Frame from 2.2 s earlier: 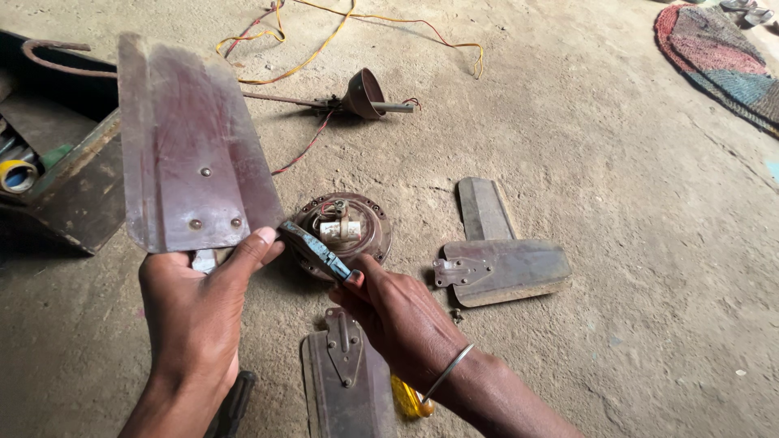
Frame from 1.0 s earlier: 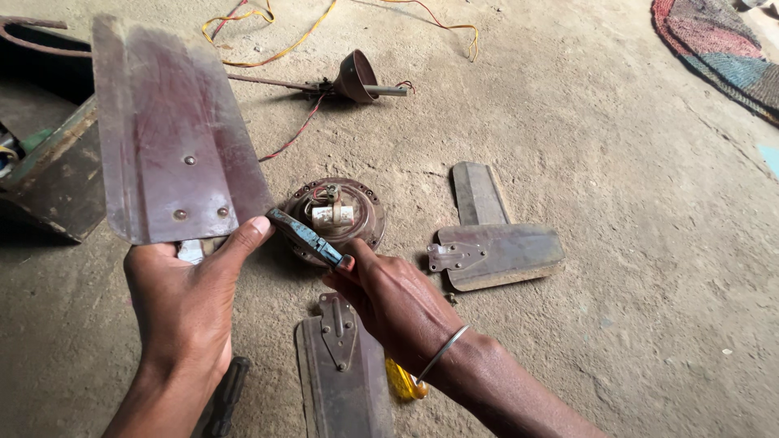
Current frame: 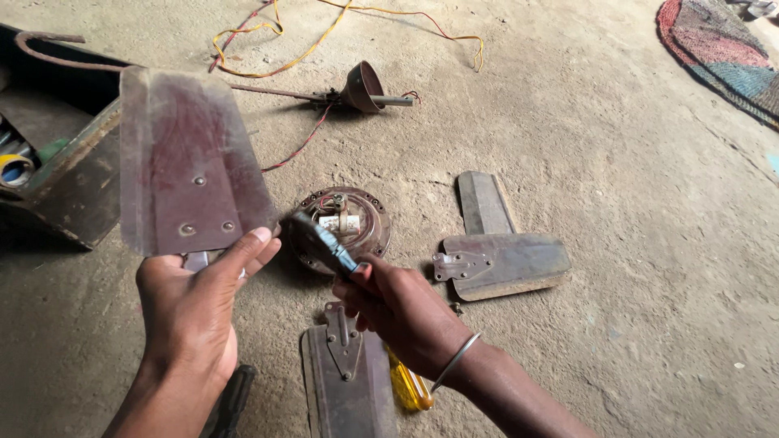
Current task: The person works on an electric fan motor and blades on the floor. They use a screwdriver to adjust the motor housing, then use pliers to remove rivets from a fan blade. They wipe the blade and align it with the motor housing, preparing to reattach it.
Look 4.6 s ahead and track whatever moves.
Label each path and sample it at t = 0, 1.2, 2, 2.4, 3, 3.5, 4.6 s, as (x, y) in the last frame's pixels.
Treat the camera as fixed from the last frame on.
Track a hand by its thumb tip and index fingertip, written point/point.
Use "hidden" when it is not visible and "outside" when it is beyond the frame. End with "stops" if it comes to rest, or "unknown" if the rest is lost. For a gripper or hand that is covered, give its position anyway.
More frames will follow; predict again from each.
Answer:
maroon metal fan blade: (192, 164) (287, 258) (280, 272) (285, 289) (286, 293) (265, 269) (328, 275)
pliers with pink-red handles: (354, 270) (374, 246) (371, 257) (369, 265) (374, 264) (402, 236) (436, 286)
left hand: (260, 235)/(241, 211) (250, 203)/(262, 196) (206, 184)/(217, 177) (251, 199)/(254, 195) (259, 212)/(264, 208) (201, 207)/(208, 201) (286, 340)/(287, 296)
right hand: (339, 292)/(345, 297) (342, 286)/(351, 257) (339, 299)/(348, 268) (344, 311)/(353, 280) (347, 306)/(353, 278) (380, 240)/(378, 239) (424, 272)/(419, 266)

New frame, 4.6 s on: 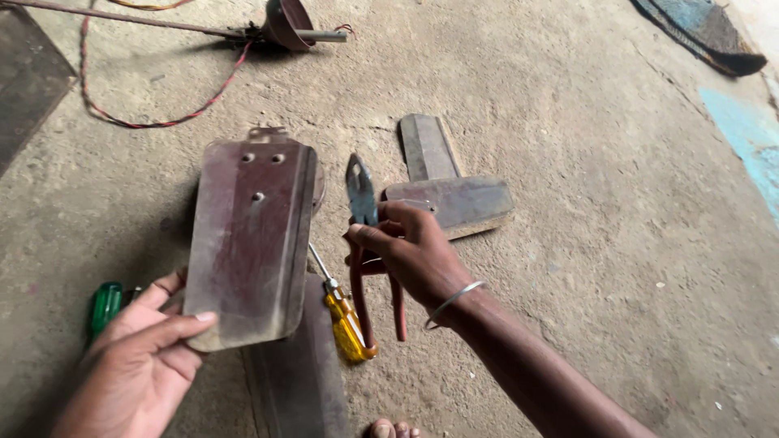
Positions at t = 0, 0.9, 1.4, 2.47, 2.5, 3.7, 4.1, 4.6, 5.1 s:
maroon metal fan blade: (252, 241) (291, 264) (284, 261) (276, 244) (268, 247) (309, 305) (301, 310) (298, 309) (294, 307)
pliers with pink-red handles: (370, 247) (393, 320) (388, 318) (388, 366) stops
left hand: (203, 318)/(205, 268) (303, 341)/(290, 286) (298, 336)/(285, 284) (246, 225)/(277, 237) (235, 224)/(271, 233) (218, 217)/(228, 221) (230, 224)/(231, 219) (212, 207)/(230, 205) (192, 199)/(216, 208)
right hand: (357, 232)/(354, 226) (372, 316)/(377, 298) (370, 295)/(383, 302) (261, 298)/(257, 242) (256, 305)/(253, 246) (278, 268)/(296, 249) (265, 277)/(293, 244) (262, 273)/(277, 248) (261, 278)/(271, 255)

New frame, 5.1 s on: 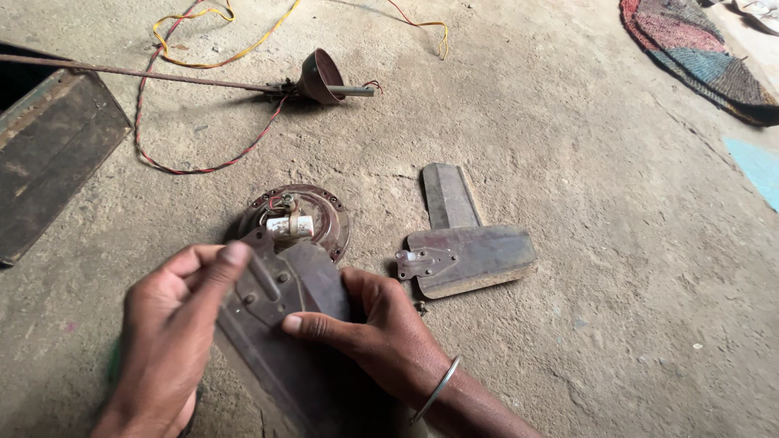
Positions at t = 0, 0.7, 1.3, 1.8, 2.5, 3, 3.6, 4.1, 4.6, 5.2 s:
maroon metal fan blade: (319, 353) (311, 356) (321, 352) (308, 345) (309, 362) (316, 365) (332, 326) (287, 332) (283, 336) (265, 321)
left hand: (234, 247)/(253, 254) (225, 250)/(241, 251) (260, 257)/(254, 240) (228, 257)/(241, 250) (243, 255)/(264, 245) (260, 264)/(268, 255) (351, 328)/(300, 250) (259, 285)/(286, 281) (253, 304)/(283, 263) (240, 298)/(264, 270)
right hand: (292, 325)/(300, 300) (288, 324)/(304, 299) (298, 313)/(309, 296) (306, 305)/(309, 297) (301, 307)/(301, 302) (296, 304)/(292, 303) (342, 247)/(321, 253) (295, 281)/(276, 255) (257, 332)/(249, 263) (333, 254)/(356, 192)

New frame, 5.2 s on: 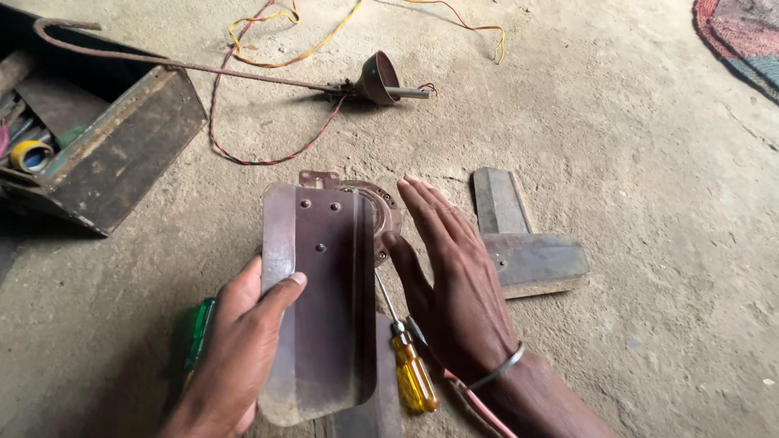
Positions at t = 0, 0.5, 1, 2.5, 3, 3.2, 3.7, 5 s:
maroon metal fan blade: (319, 302) (303, 298) (327, 285) (345, 295) (300, 270) (296, 268) (332, 295) (393, 332)
round fan motor housing: (365, 213) (365, 213) (365, 213) (365, 213) (365, 213) (365, 213) (365, 213) (334, 211)
left hand: (299, 278)/(319, 255) (281, 264)/(299, 260) (299, 256)/(318, 242) (307, 243)/(337, 242) (271, 221)/(289, 228) (269, 220)/(286, 226) (306, 247)/(320, 255) (297, 283)/(331, 247)
right hand: (387, 242)/(409, 185) (325, 314)/(374, 214) (351, 265)/(343, 276) (376, 240)/(369, 235) (390, 216)/(377, 216) (381, 226)/(375, 216) (361, 224)/(361, 227) (393, 249)/(387, 234)

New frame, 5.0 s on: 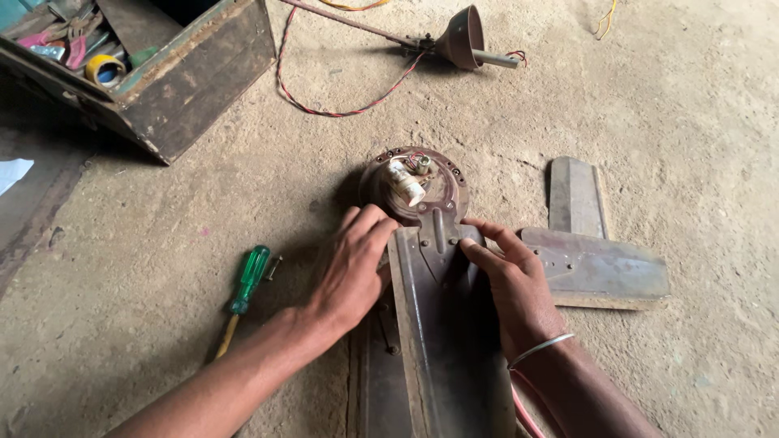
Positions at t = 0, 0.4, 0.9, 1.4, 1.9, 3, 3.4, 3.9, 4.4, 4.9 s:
maroon metal fan blade: (450, 335) (451, 338) (458, 344) (456, 346) (451, 348) (414, 327) (409, 327) (414, 330) stops
maroon metal fan blade: (379, 383) (382, 382) (363, 375) (327, 359) stops
left hand: (354, 258)/(396, 227) (383, 286)/(399, 278) (353, 291)/(351, 276) (284, 274)/(294, 265) (382, 232)/(372, 215) (407, 231)/(409, 230) (404, 232)/(406, 232) (389, 209)/(378, 219) (384, 212)/(381, 222) (396, 222)/(393, 233)
right hand: (468, 246)/(462, 227) (468, 248)/(458, 233) (471, 256)/(462, 243) (468, 255)/(461, 242) (467, 259)/(456, 249) (453, 254)/(449, 246) (441, 246)/(442, 238) stops

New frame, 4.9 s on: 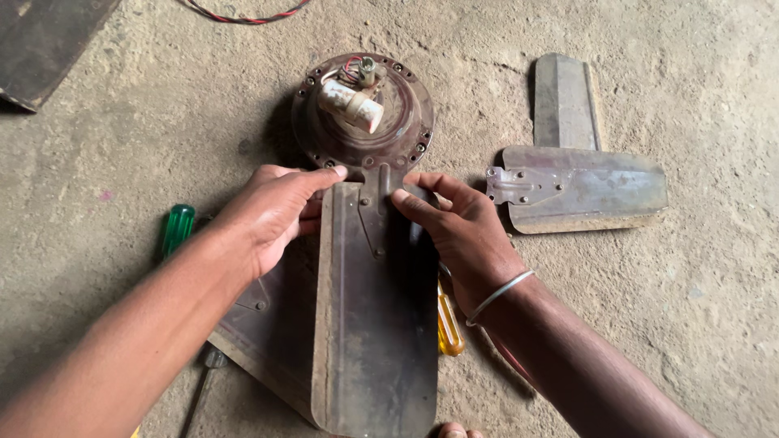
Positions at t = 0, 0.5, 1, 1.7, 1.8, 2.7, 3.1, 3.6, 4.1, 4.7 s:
maroon metal fan blade: (377, 304) (380, 301) (385, 303) (389, 302) stops
left hand: (341, 174)/(341, 187) (342, 173)/(330, 177) (346, 176)/(336, 176) (325, 159)/(317, 155) (324, 159)/(315, 154) (344, 174)/(320, 152) (320, 160)/(325, 159) (304, 140)/(325, 161) (292, 130)/(301, 146) (330, 173)/(335, 185)
right hand: (400, 197)/(399, 188) (401, 195)/(400, 185) (408, 199)/(407, 188) (410, 197)/(409, 192) (410, 197)/(411, 192) stops

